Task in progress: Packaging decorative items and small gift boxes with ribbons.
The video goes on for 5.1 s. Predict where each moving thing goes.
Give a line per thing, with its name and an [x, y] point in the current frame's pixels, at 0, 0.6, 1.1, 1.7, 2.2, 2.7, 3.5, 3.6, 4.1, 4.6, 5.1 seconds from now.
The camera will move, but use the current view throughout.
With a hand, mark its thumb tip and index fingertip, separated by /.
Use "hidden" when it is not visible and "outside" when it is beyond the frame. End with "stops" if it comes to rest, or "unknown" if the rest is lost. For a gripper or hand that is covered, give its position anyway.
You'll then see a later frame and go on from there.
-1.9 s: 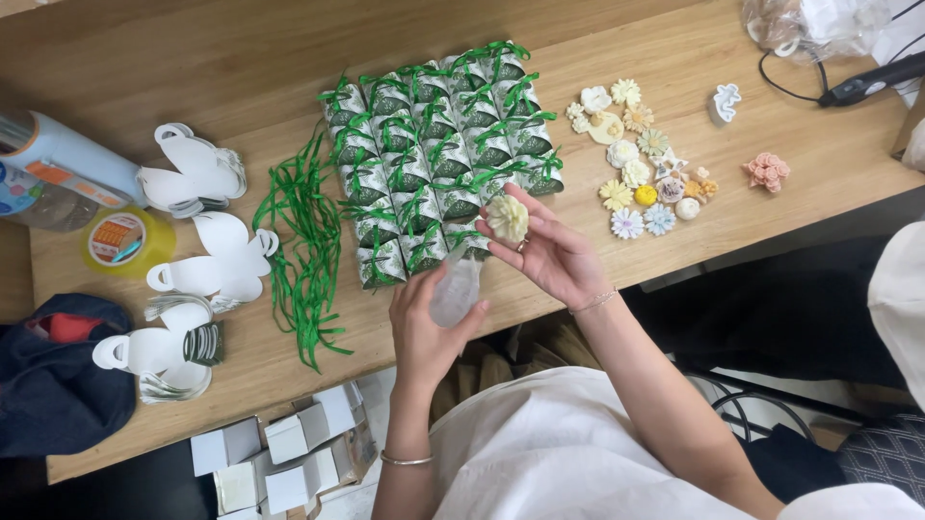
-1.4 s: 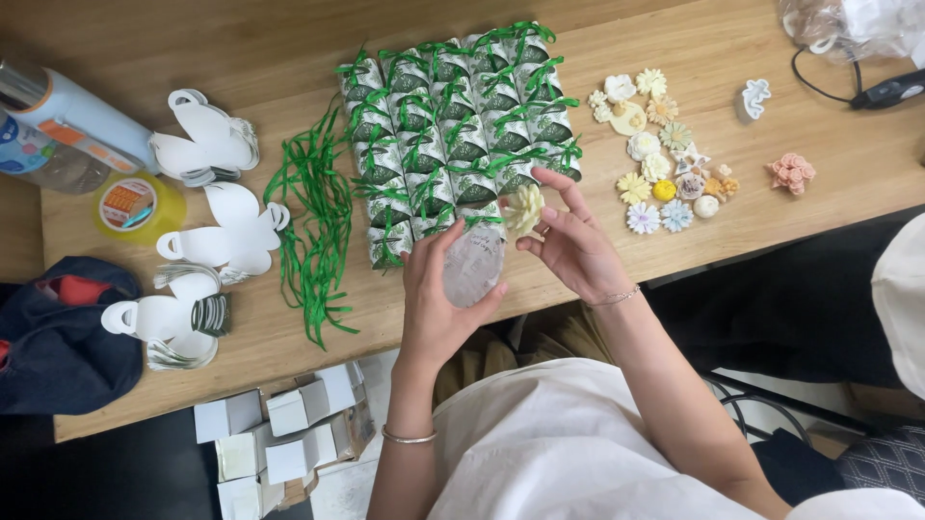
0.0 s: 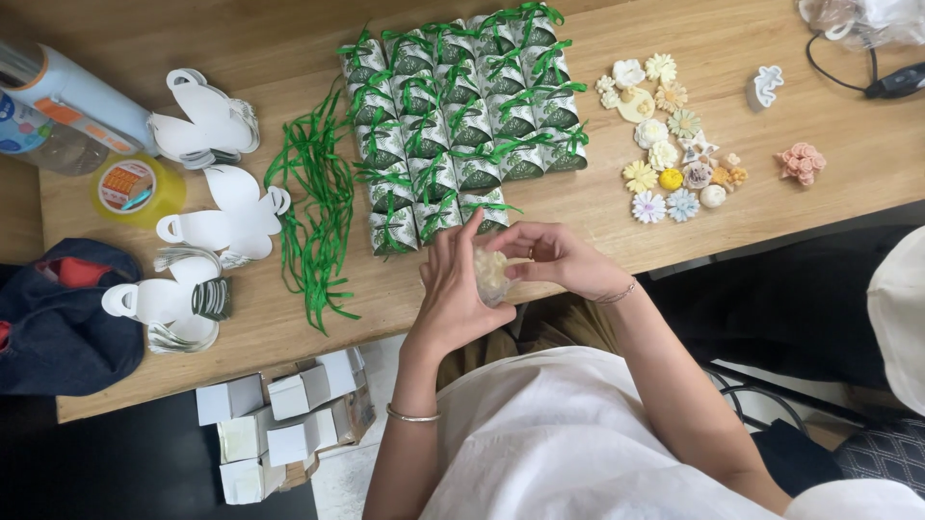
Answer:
cream flower ornament: [491, 272] [469, 267] [481, 250] [474, 239] [514, 253] [514, 259] [515, 267] [511, 262] stops
small clear printed plastic bag: [490, 277] [477, 262] [499, 248] [485, 222] [511, 240] [509, 233] [513, 257] [508, 251] [511, 247] [513, 256] [510, 257]
left hand: [508, 310]/[476, 210] [511, 285]/[446, 197] [487, 266]/[470, 236] [487, 245]/[470, 219] [502, 247]/[461, 178] [487, 238]/[473, 230] [513, 280]/[504, 233] [509, 274]/[497, 230] [482, 246]/[480, 223] [485, 252]/[480, 238] [510, 277]/[474, 250]
right hand: [512, 276]/[489, 247] [505, 256]/[496, 231] [507, 249]/[508, 222] [538, 210]/[543, 174] [542, 228]/[537, 200] [537, 223]/[535, 218] [540, 215]/[538, 203] [541, 214]/[543, 194] [540, 221]/[549, 196] [539, 218]/[539, 213] [533, 221]/[533, 220]

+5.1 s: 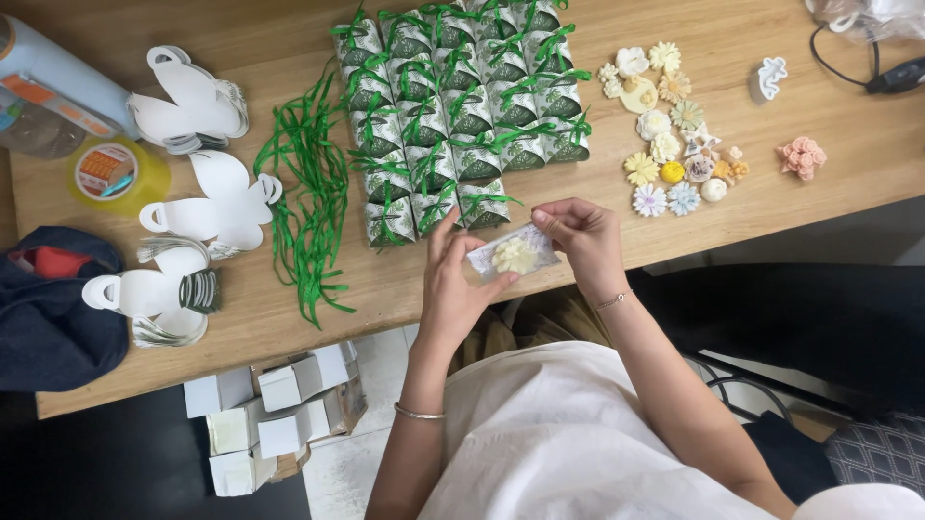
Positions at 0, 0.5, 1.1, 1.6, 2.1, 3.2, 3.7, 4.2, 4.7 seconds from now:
cream flower ornament: [513, 256] [488, 273] [455, 314] [460, 290] [460, 287] [536, 231] [488, 285] [486, 277] [497, 273]
small clear printed plastic bag: [513, 253] [487, 272] [459, 317] [460, 290] [458, 286] [533, 230] [484, 287] [482, 278] [495, 273]
green and white foldable gift box: [223, 208] [223, 208] [223, 208] [223, 208] [218, 214] [498, 269] [481, 283] [487, 277] [497, 274]
left hand: [514, 274]/[478, 246] [486, 288]/[467, 266] [441, 336]/[424, 282] [209, 258]/[196, 243] [180, 257]/[181, 229] [482, 337]/[501, 333] [492, 337]/[489, 320] [473, 292]/[443, 268] [487, 282]/[455, 257]
right hand: [538, 216]/[537, 216] [523, 226]/[529, 221] [467, 324]/[451, 300] [469, 289]/[458, 270] [467, 288]/[458, 271] [545, 236]/[545, 208] [494, 288]/[493, 268] [491, 282]/[483, 254] [549, 267]/[575, 241]

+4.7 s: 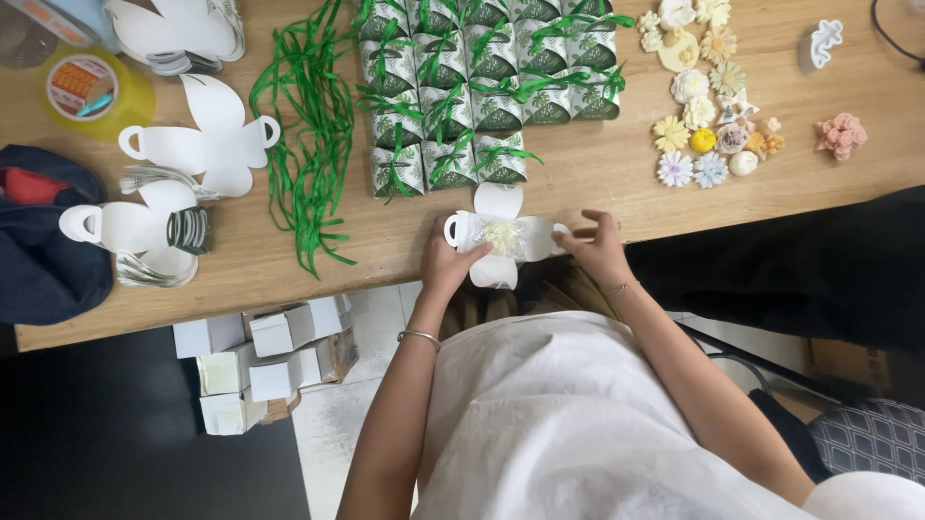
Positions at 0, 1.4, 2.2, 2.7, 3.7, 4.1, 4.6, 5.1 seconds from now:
green and white foldable gift box: [499, 238] [491, 234] [491, 232] [497, 230] [507, 227] [511, 228] stops
left hand: [490, 245]/[457, 217] [510, 270]/[481, 216] [457, 261]/[436, 236] [480, 240]/[481, 207] [508, 245]/[505, 205] [511, 247]/[509, 208] [515, 237]/[511, 214] [508, 231]/[505, 226]
right hand: [555, 234]/[584, 208] [500, 255]/[503, 236] [514, 238]/[515, 232] [514, 234]/[512, 227] [520, 233]/[515, 200] [521, 241]/[522, 211] [518, 235]/[522, 222] [525, 234]/[527, 218]

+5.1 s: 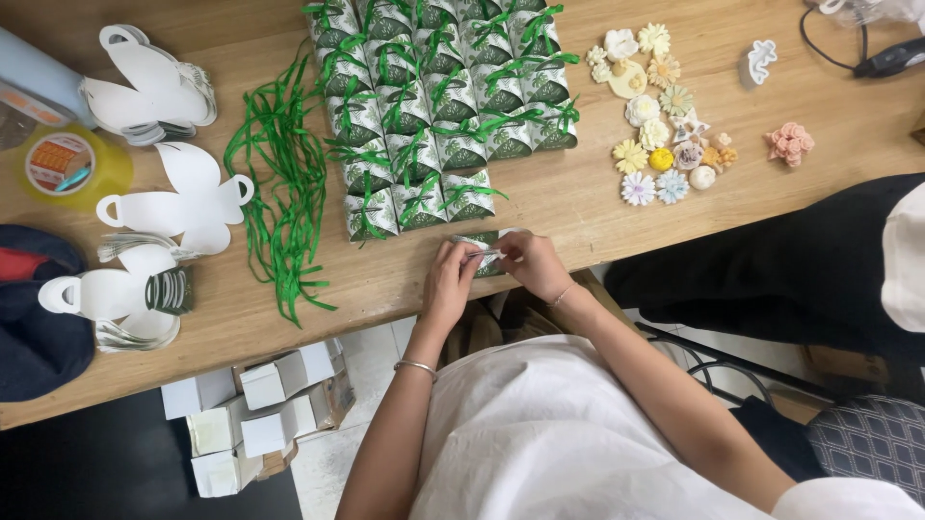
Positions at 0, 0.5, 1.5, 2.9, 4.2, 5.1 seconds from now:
green and white foldable gift box: [486, 253] [487, 253] [475, 260] [459, 272] [456, 261] [458, 261]
left hand: [480, 259]/[476, 254] [480, 258]/[473, 255] [474, 271]/[467, 254] [464, 270]/[455, 274] [283, 213]/[279, 214] [460, 325]/[453, 325]
right hand: [498, 260]/[498, 245] [535, 234]/[535, 192] [483, 268]/[484, 249] [467, 271]/[465, 255] [456, 268]/[465, 255] [511, 213]/[497, 201]

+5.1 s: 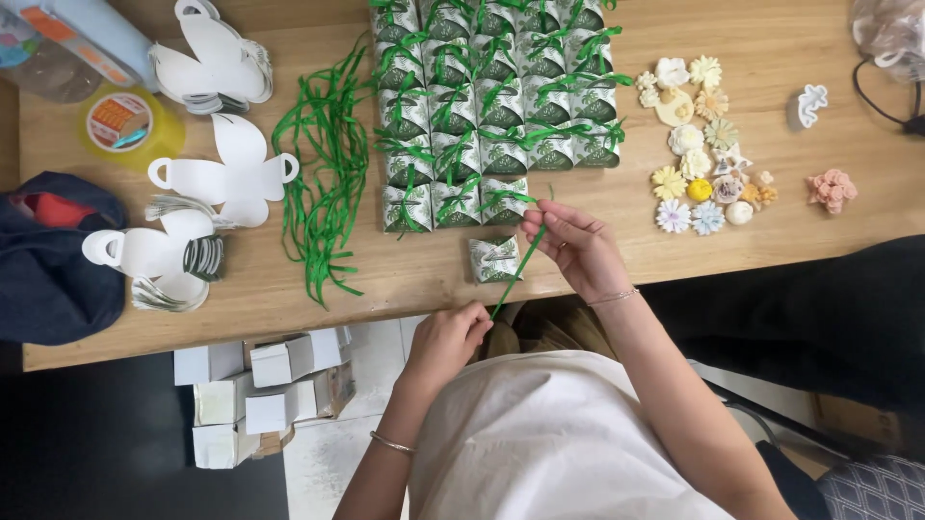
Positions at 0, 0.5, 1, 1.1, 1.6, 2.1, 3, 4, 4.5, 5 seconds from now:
green and white foldable gift box: [494, 259] [496, 257] [511, 260] [511, 260] [509, 261] [511, 259] [532, 257] stops
green ribbon: [523, 261] [538, 261] [521, 276] [521, 276] [522, 281] [514, 273] [509, 249] [518, 248] [534, 236] [540, 235]
left hand: [489, 322]/[481, 322] [487, 278]/[481, 258] [506, 267]/[502, 253] [502, 270]/[504, 249] [503, 259]/[505, 250] [502, 259]/[502, 255] [458, 236]/[462, 238] [480, 229]/[473, 215] [515, 230]/[517, 222] [543, 233]/[542, 220]
right hand: [553, 218]/[539, 204] [551, 240]/[549, 230] [515, 263]/[513, 265] [514, 264]/[513, 264] [512, 263]/[515, 260] [520, 267]/[512, 261] [549, 262]/[540, 248] [575, 254]/[551, 242] [551, 232]/[540, 236] [537, 248]/[529, 247]

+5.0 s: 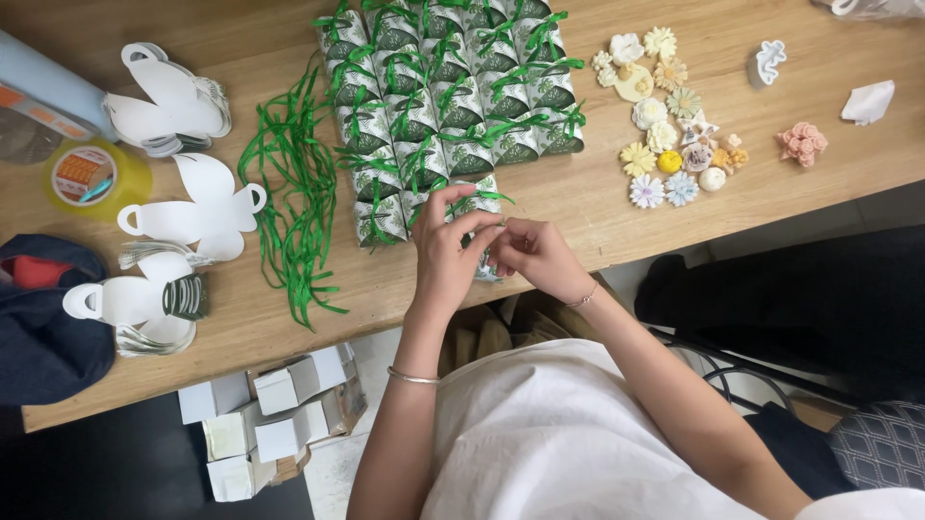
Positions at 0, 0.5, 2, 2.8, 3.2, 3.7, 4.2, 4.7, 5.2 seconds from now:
green ribbon: [499, 234] [506, 233] [493, 244] [486, 253] [497, 251] [493, 261] stops
left hand: [500, 232]/[496, 219] [494, 244]/[495, 225] [485, 243]/[487, 243] [398, 261]/[387, 250] [409, 278]/[402, 272] [466, 277]/[453, 242] [494, 273]/[490, 257] [484, 269]/[491, 264] [487, 262]/[483, 261]
right hand: [499, 246]/[492, 247] [509, 232]/[496, 245] [502, 249]/[502, 248] [568, 247]/[575, 247] [578, 234]/[586, 236] [530, 265]/[538, 234] [507, 267]/[510, 260] [511, 262]/[516, 260] [517, 259]/[521, 258]

